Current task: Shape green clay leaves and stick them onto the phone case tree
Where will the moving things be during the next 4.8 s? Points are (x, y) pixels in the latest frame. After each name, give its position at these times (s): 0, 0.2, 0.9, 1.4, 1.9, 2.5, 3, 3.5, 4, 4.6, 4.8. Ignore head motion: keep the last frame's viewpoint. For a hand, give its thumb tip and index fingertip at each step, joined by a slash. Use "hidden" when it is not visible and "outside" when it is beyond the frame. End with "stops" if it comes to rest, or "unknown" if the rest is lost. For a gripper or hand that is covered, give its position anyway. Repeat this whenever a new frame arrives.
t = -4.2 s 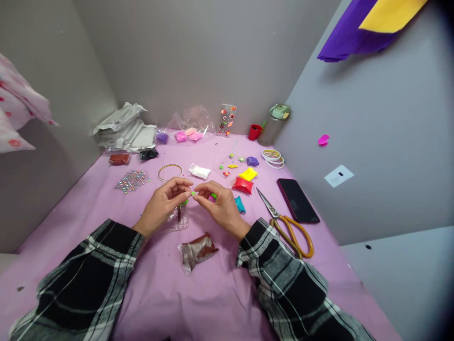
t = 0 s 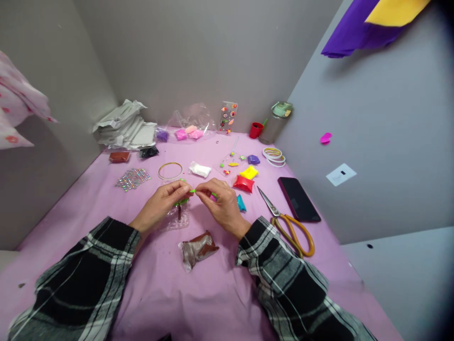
small green clay leaf: (192, 190) (194, 191) (181, 202) (175, 209) (174, 206) (174, 204) (176, 205) stops
left hand: (191, 187)/(192, 195) (194, 190)/(194, 195) (164, 188)/(164, 191) (161, 189)/(162, 191) (171, 205)/(171, 203) (175, 208)/(178, 205) (174, 205)/(173, 209) (175, 207)/(174, 209) (174, 209)/(174, 208) (170, 204)/(173, 205) (172, 208)/(175, 208)
right hand: (197, 193)/(196, 193) (196, 193)/(195, 194) (184, 202)/(181, 202) (180, 207)/(175, 208) (180, 206)/(177, 207) (179, 202)/(174, 201) (183, 206)/(178, 202) (184, 206)/(179, 206) stops

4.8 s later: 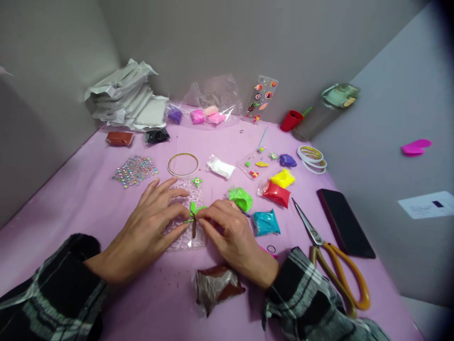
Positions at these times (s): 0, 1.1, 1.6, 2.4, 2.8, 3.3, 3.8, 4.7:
left hand: (184, 221)/(187, 220) (183, 218)/(188, 221) (184, 217)/(190, 220) (180, 214)/(185, 215) (181, 215)/(188, 217) (177, 213)/(182, 216) (180, 215)/(182, 217) (177, 211)/(179, 215)

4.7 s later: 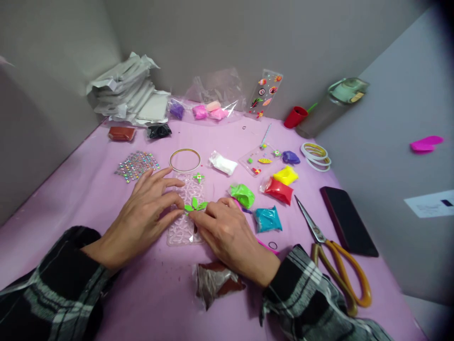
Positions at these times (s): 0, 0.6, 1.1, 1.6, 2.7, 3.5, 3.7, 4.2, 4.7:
left hand: (179, 207)/(181, 210) (177, 205)/(180, 208) (176, 205)/(179, 208) (177, 205)/(180, 208) (183, 211)/(187, 213) (185, 213)/(190, 213) (186, 212)/(188, 213) (185, 211)/(186, 211) (185, 212)/(184, 215)

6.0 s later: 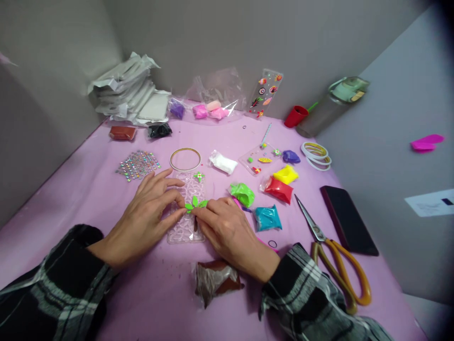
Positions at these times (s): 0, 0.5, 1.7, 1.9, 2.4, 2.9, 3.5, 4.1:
right hand: (200, 219)/(193, 218) (202, 216)/(196, 216) (202, 220)/(193, 221) (202, 220)/(192, 218) (215, 205)/(206, 204) (229, 197)/(218, 195) (215, 209)/(205, 209) (208, 216)/(199, 219)

